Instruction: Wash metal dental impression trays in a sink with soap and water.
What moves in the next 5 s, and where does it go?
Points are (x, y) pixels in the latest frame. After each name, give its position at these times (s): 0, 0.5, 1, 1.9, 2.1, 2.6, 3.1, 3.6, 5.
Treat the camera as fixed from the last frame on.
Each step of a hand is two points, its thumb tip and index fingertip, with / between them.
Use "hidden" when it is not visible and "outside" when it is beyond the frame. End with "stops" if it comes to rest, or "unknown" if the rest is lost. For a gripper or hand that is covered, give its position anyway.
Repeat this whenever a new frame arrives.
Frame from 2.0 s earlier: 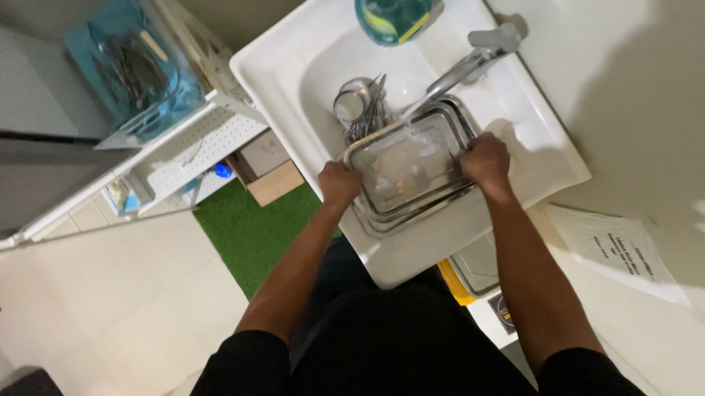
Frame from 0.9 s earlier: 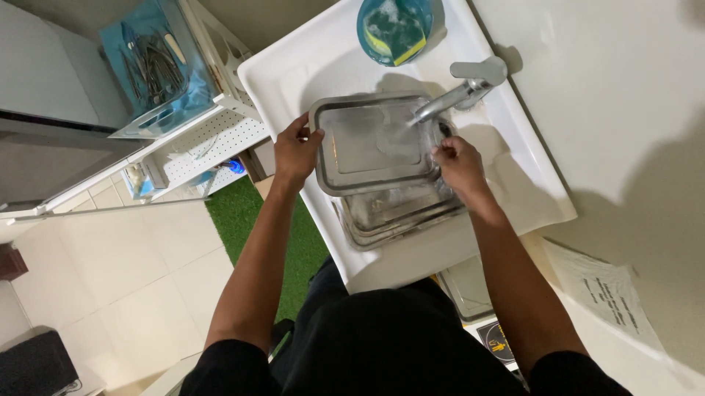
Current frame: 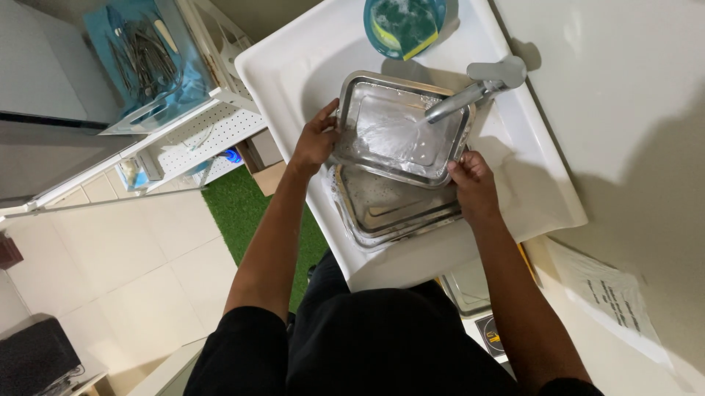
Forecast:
rectangular steel tray: (402, 130) (389, 130) (364, 128) (373, 135) (387, 145) (403, 181) (396, 162) (362, 173) (354, 126)
left hand: (341, 131)/(338, 102) (327, 140)/(324, 109) (310, 154)/(300, 122) (312, 133)/(309, 106) (328, 123)/(328, 104) (356, 137)/(364, 121) (339, 134)/(341, 114) (289, 143)/(304, 138) (291, 136)/(292, 115)
right hand: (450, 162)/(453, 161) (445, 154)/(447, 152) (424, 141)/(425, 138) (423, 170)/(424, 170) (421, 191)/(426, 195) (413, 232)/(416, 247) (430, 216)/(428, 218) (441, 199)/(435, 190) (421, 152)/(416, 131)

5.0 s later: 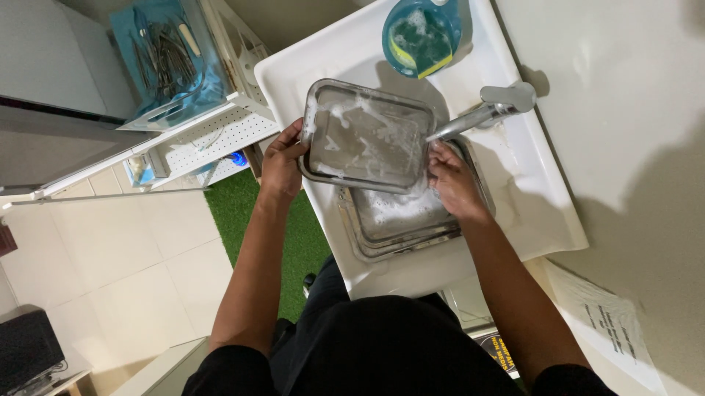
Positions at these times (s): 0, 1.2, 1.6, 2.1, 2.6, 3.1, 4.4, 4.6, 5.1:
rectangular steel tray: (367, 136) (397, 145) (400, 148) (397, 156) (395, 155) (393, 139) (377, 135) (373, 138) (378, 148)
left hand: (305, 142)/(307, 122) (336, 133)/(342, 118) (343, 128)/(344, 116) (340, 132)/(345, 132) (337, 135)/(343, 132) (335, 128)/(340, 118) (333, 140)/(318, 118) (336, 148)/(311, 122) (337, 148)/(313, 119)
right hand: (430, 165)/(427, 144) (450, 177)/(456, 158) (450, 182)/(456, 166) (452, 180)/(458, 169) (453, 179)/(456, 167) (450, 169)/(456, 145) (437, 162)/(440, 143) (435, 161)/(434, 145) (438, 168)/(436, 152)

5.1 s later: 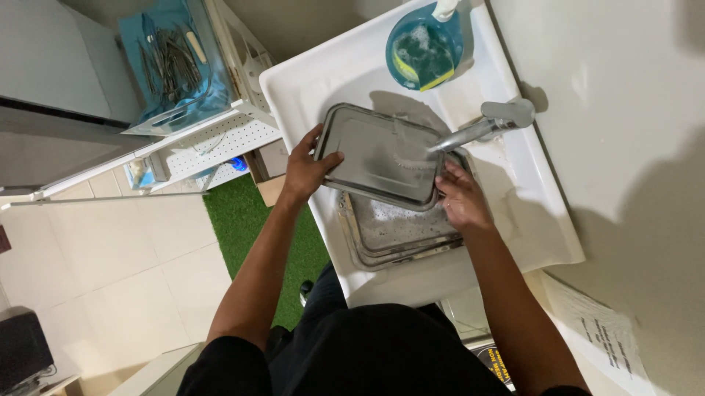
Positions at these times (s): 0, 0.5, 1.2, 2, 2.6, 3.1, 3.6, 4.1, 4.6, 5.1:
rectangular steel tray: (380, 156) (395, 147) (413, 150) (414, 157) (396, 147) (343, 139) (335, 124) (351, 133) (419, 174) (419, 215)
left hand: (339, 155)/(317, 126) (435, 171)/(423, 132) (430, 159)/(417, 122) (362, 132)/(357, 126) (350, 124)/(335, 129) (283, 131)/(301, 156) (252, 128)/(278, 148) (252, 163)/(278, 167) (336, 207)/(314, 222) (367, 254)/(364, 225)
right hand: (438, 178)/(437, 162) (439, 193)/(446, 177) (451, 191)/(457, 173) (456, 192)/(460, 179) (448, 183)/(449, 159) (434, 154)/(434, 151) (471, 151)/(476, 109) (455, 170)/(448, 162) (548, 156)/(496, 145) (520, 188)/(498, 182)

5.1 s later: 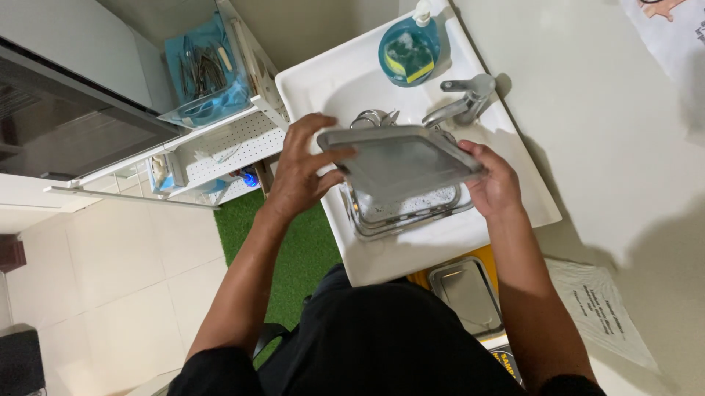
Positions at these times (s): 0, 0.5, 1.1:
left hand: (356, 179)/(355, 153) (330, 177)/(334, 156) (337, 168)/(345, 161)
right hand: (484, 148)/(467, 146) (468, 180)/(476, 155) (469, 190)/(486, 161)

